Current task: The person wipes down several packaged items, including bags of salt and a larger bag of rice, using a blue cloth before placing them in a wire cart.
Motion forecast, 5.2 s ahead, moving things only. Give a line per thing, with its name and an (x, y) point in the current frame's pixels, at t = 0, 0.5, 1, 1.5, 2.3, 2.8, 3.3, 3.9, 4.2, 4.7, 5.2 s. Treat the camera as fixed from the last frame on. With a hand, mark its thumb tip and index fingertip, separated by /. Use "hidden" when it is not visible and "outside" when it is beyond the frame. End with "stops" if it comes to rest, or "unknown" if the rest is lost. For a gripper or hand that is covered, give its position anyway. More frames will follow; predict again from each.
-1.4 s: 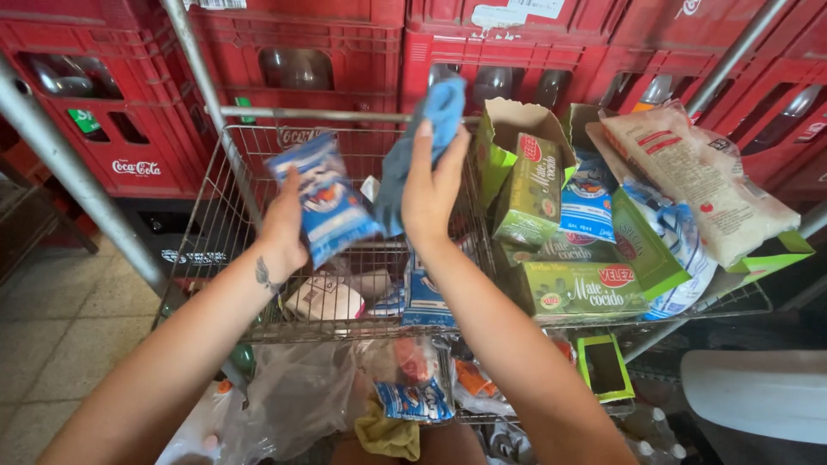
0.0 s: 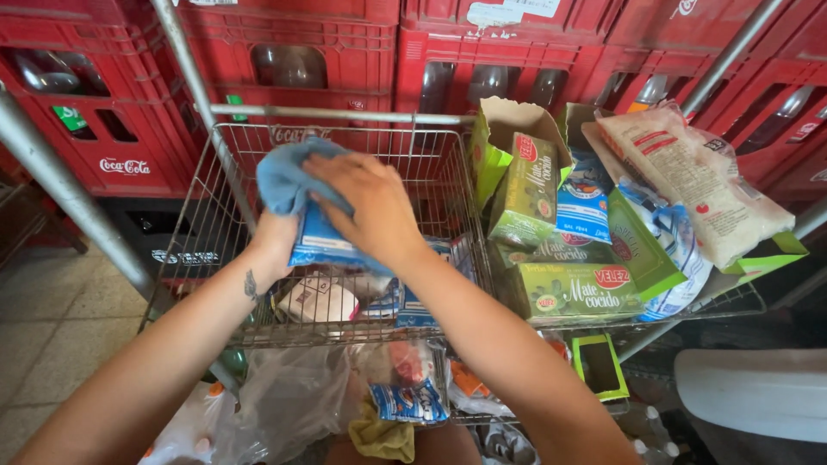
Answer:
blue cleaning cloth: (300, 181) (372, 198) (375, 163) (366, 149) (366, 221) (359, 239) (354, 247) (273, 207) (307, 179) (330, 158) (279, 220)
blue and white Doña Sal salt bag: (329, 226) (332, 216) (348, 232) (347, 236) (285, 177) (324, 211) (300, 189) (310, 171) (343, 228) (339, 222) (284, 170)
left hand: (310, 181)/(322, 181) (303, 177)/(324, 176) (320, 191)/(334, 198) (344, 186)/(349, 197) (250, 154)/(261, 155) (303, 162)/(345, 200) (292, 169)/(305, 185) (284, 169)/(305, 183) (314, 197)/(337, 219) (323, 183)/(335, 184) (248, 151)/(296, 165)
right hand: (312, 195)/(303, 168) (349, 173)/(351, 176) (328, 185)/(366, 169) (338, 179)/(366, 144) (319, 169)/(337, 165) (316, 191)/(340, 192) (309, 198)/(341, 194) (290, 233)/(256, 193) (303, 198)/(296, 158) (331, 173)/(337, 142) (309, 224)/(292, 206)

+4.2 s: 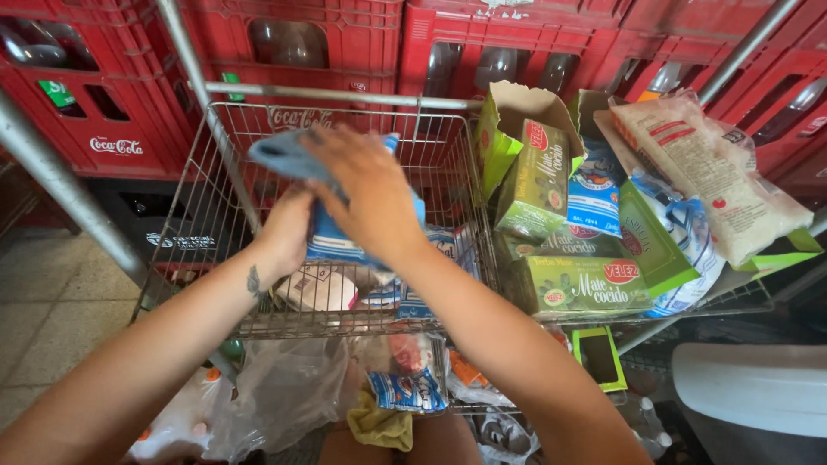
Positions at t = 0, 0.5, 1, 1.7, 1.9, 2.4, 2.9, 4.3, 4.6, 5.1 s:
blue cleaning cloth: (310, 161) (335, 140) (281, 204) (281, 211) (326, 206) (341, 219) (318, 195) (290, 184) (348, 187) (259, 189)
blue and white Doña Sal salt bag: (346, 213) (342, 207) (286, 152) (278, 161) (260, 161) (276, 153) (288, 158) (285, 172) (315, 196) (256, 163)
left hand: (317, 180)/(340, 204) (327, 166)/(339, 168) (248, 130)/(298, 147) (259, 137)/(295, 154) (215, 152)/(249, 148) (230, 130)/(261, 132) (285, 138)/(318, 170) (245, 133)/(304, 132) (290, 146)/(314, 161) (212, 142)/(270, 139)
right hand: (306, 182)/(299, 138) (336, 155)/(342, 122) (312, 209)/(295, 189) (307, 232)/(295, 201) (309, 197)/(318, 182) (289, 181)/(310, 190) (337, 206)/(330, 178) (290, 198)/(254, 156) (343, 135)/(345, 124) (286, 204)/(246, 183)

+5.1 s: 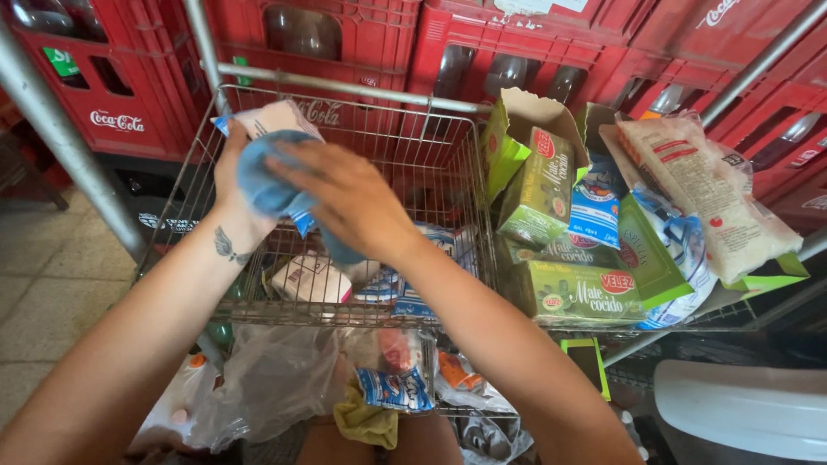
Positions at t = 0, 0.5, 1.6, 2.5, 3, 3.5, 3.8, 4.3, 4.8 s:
blue cleaning cloth: (282, 178) (338, 189) (287, 178) (343, 176) (279, 205) (318, 182) (341, 214) (327, 214) (319, 214)
blue and white Doña Sal salt bag: (274, 152) (321, 200) (300, 182) (330, 206) (260, 151) (280, 147) (338, 160) (334, 157) (378, 154)
left hand: (234, 128)/(289, 130) (298, 138)/(333, 151) (276, 118)/(316, 146) (298, 130)/(328, 166) (235, 106)/(279, 132) (216, 121)/(276, 137) (276, 131)/(299, 165) (301, 125)/(305, 153) (331, 128)/(307, 159)
right hand: (305, 195)/(270, 171) (327, 168)/(318, 128) (308, 209)/(279, 183) (324, 171)/(322, 137) (292, 225)/(274, 210) (305, 210)/(306, 146) (340, 143)/(357, 135) (355, 140)/(354, 148) (282, 232)/(292, 199)

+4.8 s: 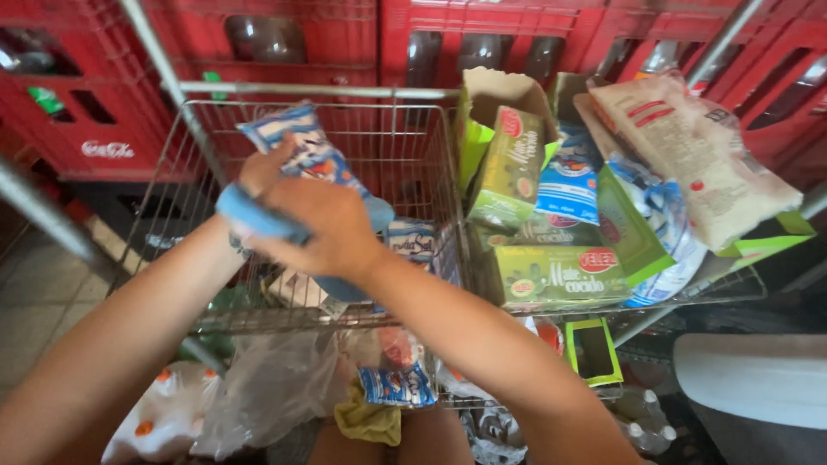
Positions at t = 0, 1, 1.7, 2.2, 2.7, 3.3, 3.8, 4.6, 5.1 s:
blue cleaning cloth: (284, 222) (262, 251) (275, 216) (308, 205) (375, 184) (651, 269) (650, 293) (642, 276) (622, 263)
blue and white Doña Sal salt bag: (308, 158) (418, 179) (428, 191) stops
blue and white Doña Sal salt bag: (569, 180) (569, 180) (569, 180) (569, 180) (569, 180) (569, 180) (569, 180) (569, 180) (591, 180)
left hand: (307, 133)/(291, 166) (421, 166)/(419, 169) (380, 173)/(378, 167) (366, 203)/(356, 201) (352, 224)/(338, 222) (359, 232)/(358, 213) (354, 237)/(354, 223) (352, 229)/(340, 238) (356, 223)/(356, 218)
right hand: (247, 244)/(256, 210) (238, 274)/(249, 255) (256, 228)/(264, 200) (292, 217)/(300, 182) (335, 160)/(347, 136) (606, 215)/(638, 181) (624, 241)/(647, 231) (574, 197)/(637, 233) (573, 196)/(600, 183)

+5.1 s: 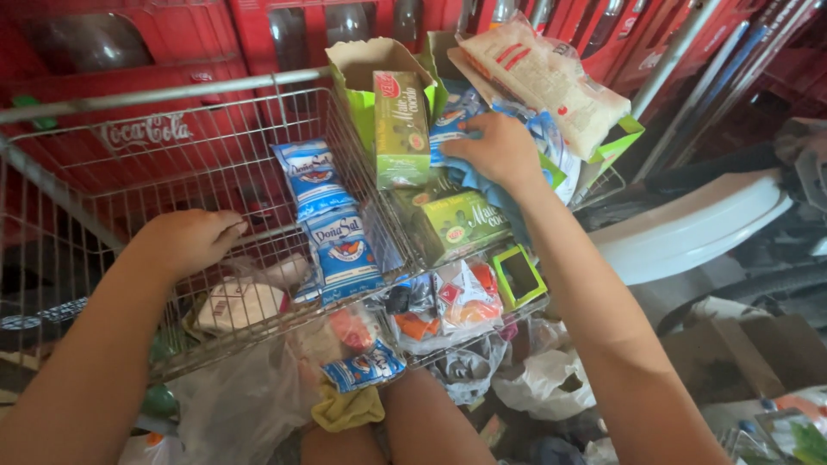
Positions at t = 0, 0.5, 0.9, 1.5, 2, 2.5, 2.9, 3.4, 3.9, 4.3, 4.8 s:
blue cleaning cloth: (498, 194) (548, 181) (522, 190) (271, 229) (311, 213) (295, 228) (274, 241) (265, 263) (279, 274) (273, 274) (269, 270)
blue and white Doña Sal salt bag: (455, 127) (499, 107) (472, 96) (216, 140) (241, 148) (204, 184) (171, 208) (108, 191) (135, 201) (163, 191) (182, 190)
left hand: (240, 229)/(239, 224) (243, 234)/(241, 235) (243, 229)/(242, 227) (230, 243)/(234, 240) (269, 247)/(265, 239) (206, 169)/(252, 228) (157, 130)/(256, 170) (82, 99)/(103, 103) (119, 126)/(128, 129) (133, 135)/(187, 153) (190, 154)/(215, 166)
right hand: (441, 145)/(462, 128) (523, 83)/(521, 84) (529, 45)/(501, 54) (242, 107)/(255, 125) (285, 116)/(292, 131) (251, 146)/(264, 162) (204, 225)/(208, 204) (188, 242)/(225, 238) (190, 265)/(204, 236) (208, 194)/(215, 205) (203, 209)/(222, 209)

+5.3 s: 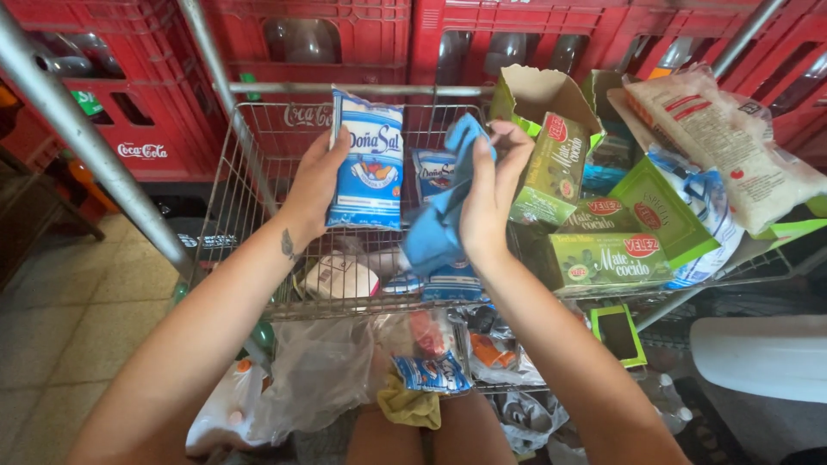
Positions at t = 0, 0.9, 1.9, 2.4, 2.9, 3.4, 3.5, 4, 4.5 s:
blue cleaning cloth: (446, 200) (432, 191) (413, 200) (406, 258) (404, 246) (427, 210) (424, 209) (412, 211) (425, 189)
blue and white Doña Sal salt bag: (368, 163) (394, 194) (367, 193) (346, 141) (382, 157) (374, 191) (368, 190) (342, 149) (340, 156)
left hand: (350, 129)/(356, 133) (393, 159)/(402, 155) (379, 157)/(385, 147) (308, 116)/(314, 101) (337, 122)/(374, 144) (399, 180)/(378, 201) (390, 179)/(373, 199) (335, 111)/(344, 123) (313, 114)/(334, 128)
right hand: (484, 143)/(498, 127) (451, 145)/(433, 115) (441, 140)/(429, 112) (375, 179)/(388, 177) (364, 181)/(387, 187) (368, 234)/(367, 235) (355, 242)/(357, 245) (363, 176)/(406, 179) (423, 145)/(449, 133)

